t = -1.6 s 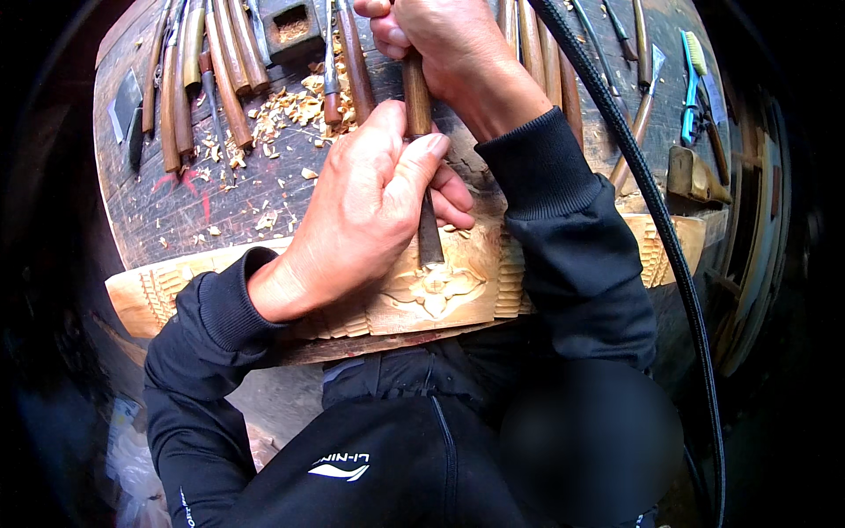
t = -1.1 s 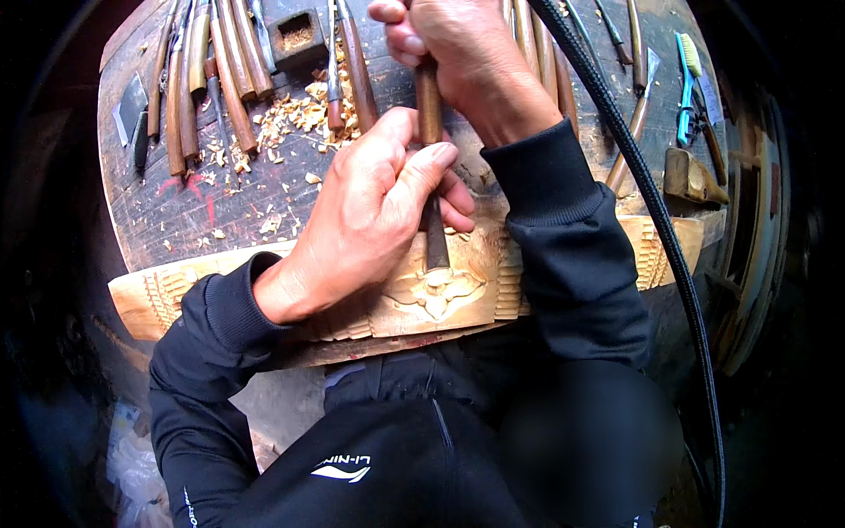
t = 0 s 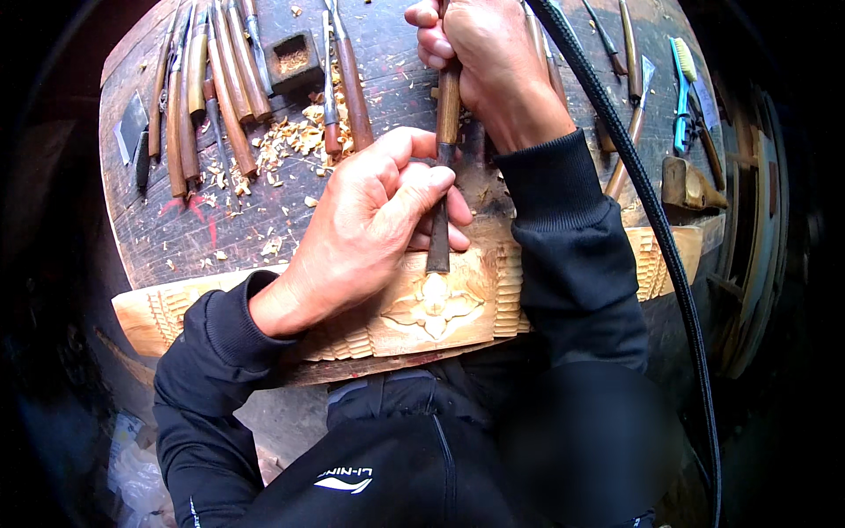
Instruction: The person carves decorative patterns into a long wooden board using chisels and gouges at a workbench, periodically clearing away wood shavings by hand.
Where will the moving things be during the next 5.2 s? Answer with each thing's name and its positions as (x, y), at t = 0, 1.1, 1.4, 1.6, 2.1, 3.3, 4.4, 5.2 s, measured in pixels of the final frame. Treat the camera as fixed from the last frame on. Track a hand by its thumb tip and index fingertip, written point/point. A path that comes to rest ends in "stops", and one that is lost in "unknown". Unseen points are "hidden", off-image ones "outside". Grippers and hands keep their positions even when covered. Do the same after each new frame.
wooden-handled carving gouge: (446, 143) (473, 153) (498, 140) (474, 149) (468, 154) (467, 153) (448, 163) (461, 148)
left hand: (444, 167)/(453, 163) (453, 180)/(474, 179) (462, 120)/(486, 119) (470, 148)/(490, 146) (475, 152)/(494, 160) (480, 131)/(498, 166) (465, 137)/(472, 178) (466, 130)/(485, 165)
right hand: outside/(443, 1) outside/(482, 7) outside outside outside outside unknown

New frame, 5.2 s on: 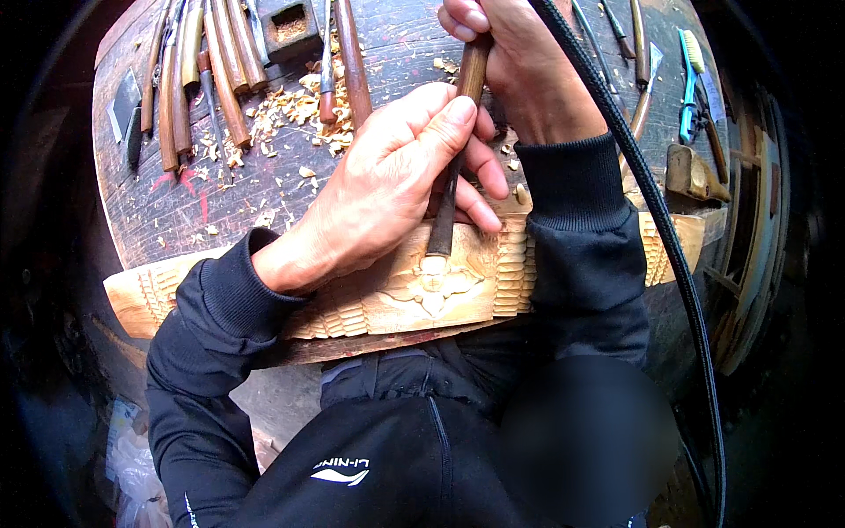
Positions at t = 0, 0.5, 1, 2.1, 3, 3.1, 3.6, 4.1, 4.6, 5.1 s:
wooden-handled carving gouge: (462, 119) (460, 120) (454, 123) (483, 113) (452, 120) (449, 124) (443, 124) (424, 127) (463, 121) (484, 130)
left hand: (468, 99)/(487, 138) (472, 98)/(485, 142) (474, 108)/(471, 153) (444, 93)/(475, 129) (466, 106)/(483, 132) (470, 111)/(468, 147) (467, 120)/(454, 156) (449, 117)/(448, 146) (464, 112)/(477, 157) (483, 128)/(501, 159)

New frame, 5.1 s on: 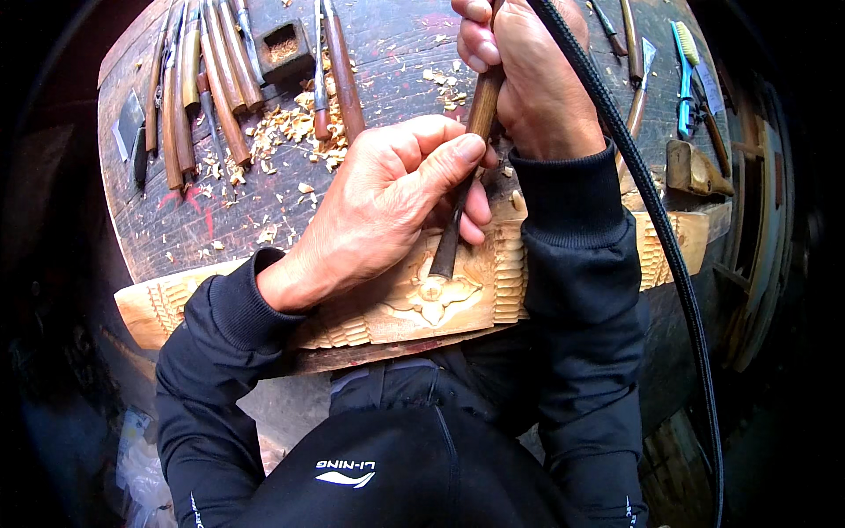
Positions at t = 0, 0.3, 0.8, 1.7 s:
left hand: (473, 137)/(495, 166) (476, 140)/(494, 168) (483, 150)/(490, 181) (501, 158)/(506, 171)

